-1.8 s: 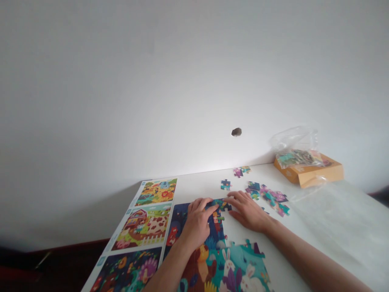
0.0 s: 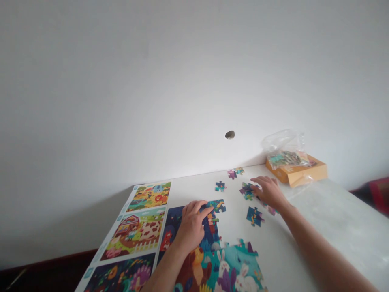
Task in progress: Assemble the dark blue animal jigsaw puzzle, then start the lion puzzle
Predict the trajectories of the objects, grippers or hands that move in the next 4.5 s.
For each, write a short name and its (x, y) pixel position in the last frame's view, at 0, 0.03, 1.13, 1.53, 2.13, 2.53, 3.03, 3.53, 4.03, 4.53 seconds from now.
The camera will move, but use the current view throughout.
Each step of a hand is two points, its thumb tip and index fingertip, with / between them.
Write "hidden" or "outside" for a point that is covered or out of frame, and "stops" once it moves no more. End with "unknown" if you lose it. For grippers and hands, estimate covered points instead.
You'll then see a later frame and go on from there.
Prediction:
dark blue puzzle piece with orange streak: (255, 217) (255, 217) (255, 217) (241, 209) (246, 210) (248, 209) (222, 214) (221, 213) (228, 212) (228, 204)
left hand: (196, 225)/(214, 209) (196, 225)/(214, 209) (197, 224)/(214, 209) (196, 225)/(214, 209) (197, 222)/(214, 209) (204, 215)/(214, 209) (218, 226)/(217, 205) (215, 220)/(215, 210) stops
right hand: (252, 186)/(250, 182) (254, 187)/(252, 183) (252, 197)/(243, 193) (246, 216)/(237, 204) (244, 212)/(247, 204) (246, 215)/(249, 204) (227, 215)/(223, 206) (226, 212)/(223, 205) (234, 205)/(231, 207) (231, 208)/(227, 198)

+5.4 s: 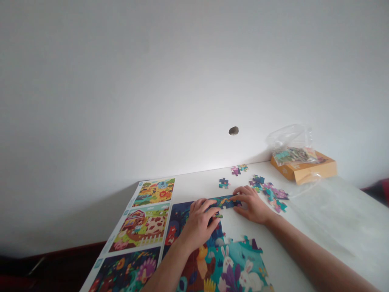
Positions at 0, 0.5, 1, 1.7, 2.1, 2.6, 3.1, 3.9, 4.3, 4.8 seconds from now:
purple and navy puzzle piece: (280, 194) (280, 194) (280, 194) (280, 194) (280, 194) (278, 192) (276, 191) (250, 196) (246, 200) (245, 198)
right hand: (236, 207)/(229, 199) (236, 207)/(227, 200) (235, 206)/(227, 201) (237, 204)/(231, 203) (240, 202)/(234, 203) (258, 191)/(255, 192) (274, 193)/(275, 189) (250, 201)/(243, 191) (248, 207)/(242, 194) (248, 201)/(241, 196)

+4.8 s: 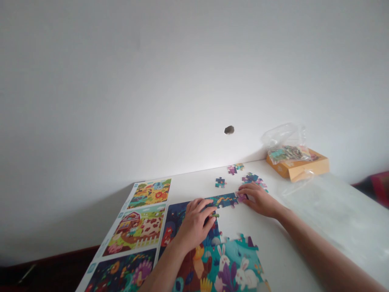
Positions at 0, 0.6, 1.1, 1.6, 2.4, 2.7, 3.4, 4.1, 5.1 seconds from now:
purple and navy puzzle piece: (241, 197) (233, 208) (247, 183) stops
magenta feather-patterned puzzle piece: (264, 193) (264, 193) (264, 193) (264, 193) (264, 193) (264, 193) (264, 193) (235, 212) (236, 211)
turquoise puzzle piece: (261, 185) (261, 185) (262, 184) (262, 183) (253, 181) (255, 185) stops
left hand: (213, 217)/(219, 211) (212, 216)/(219, 210) (212, 217)/(218, 210) (212, 216)/(218, 210) (212, 216)/(218, 210) (212, 216)/(218, 210) (212, 216)/(218, 210) (212, 216)/(219, 210) (226, 240)/(234, 225)
right hand: (244, 200)/(237, 195) (235, 215)/(228, 204) (248, 186)/(249, 180) (261, 188)/(260, 177) (254, 177)/(263, 190) (256, 180)/(262, 186) (257, 180)/(258, 178) (240, 218)/(234, 206) (242, 219)/(240, 211)

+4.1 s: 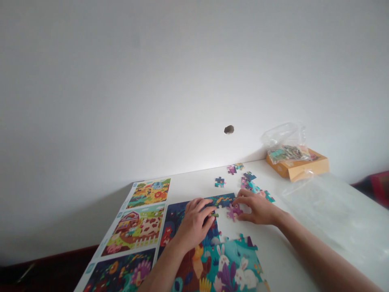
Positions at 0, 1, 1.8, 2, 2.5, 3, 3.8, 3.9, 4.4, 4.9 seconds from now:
left hand: (212, 216)/(218, 210) (225, 240)/(234, 225) (224, 241)/(233, 226) (225, 241)/(233, 225) (224, 241)/(233, 226) (225, 242)/(234, 225) (225, 242)/(234, 225) (225, 241)/(233, 225) (227, 243)/(234, 222) (227, 245)/(233, 221)
right hand: (239, 218)/(233, 206) (241, 219)/(239, 211) (241, 219)/(239, 211) (241, 219)/(240, 211) (241, 219)/(240, 211) (241, 219)/(239, 212) (241, 219)/(235, 212) (240, 219)/(235, 213) (238, 219)/(236, 213) (251, 189)/(253, 183)

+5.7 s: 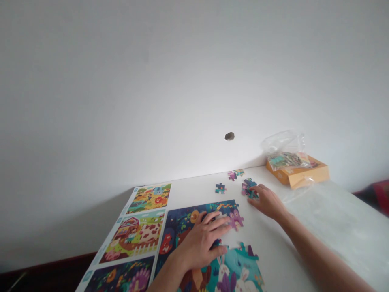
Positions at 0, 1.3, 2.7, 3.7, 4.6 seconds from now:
purple and navy puzzle piece: (245, 189) (246, 190) (219, 219) (221, 225) (244, 209)
left hand: (228, 253)/(234, 228) (228, 254)/(234, 229) (218, 230)/(216, 206) (208, 217)/(217, 216) (217, 231)/(221, 220)
right hand: (250, 198)/(250, 191) (247, 194)/(246, 189) (226, 228)/(218, 211) (224, 238)/(225, 225) (247, 220)/(239, 201)

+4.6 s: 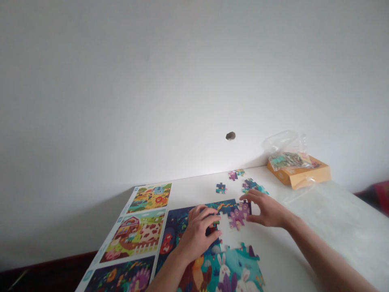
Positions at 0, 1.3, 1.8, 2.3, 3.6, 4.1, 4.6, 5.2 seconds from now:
purple and navy puzzle piece: (245, 209) (247, 216) (245, 216) (245, 216) (248, 217) (248, 217) (248, 217) hidden
teal and pink puzzle piece: (271, 203) (271, 203) (271, 203) (271, 203) (271, 203) (268, 203) (256, 205) (225, 216)
left hand: (218, 231)/(222, 220) (225, 245)/(233, 228) (225, 245)/(233, 228) (224, 245)/(233, 227) (225, 246)/(233, 228) (224, 246)/(232, 228) (224, 244)/(231, 225) (217, 226)/(218, 209)
right hand: (248, 220)/(240, 201) (254, 226)/(244, 215) (247, 222)/(242, 215) (247, 223)/(242, 215) (268, 189)/(274, 192) (264, 203)/(271, 200) (248, 199)/(251, 202) (230, 214)/(229, 210)

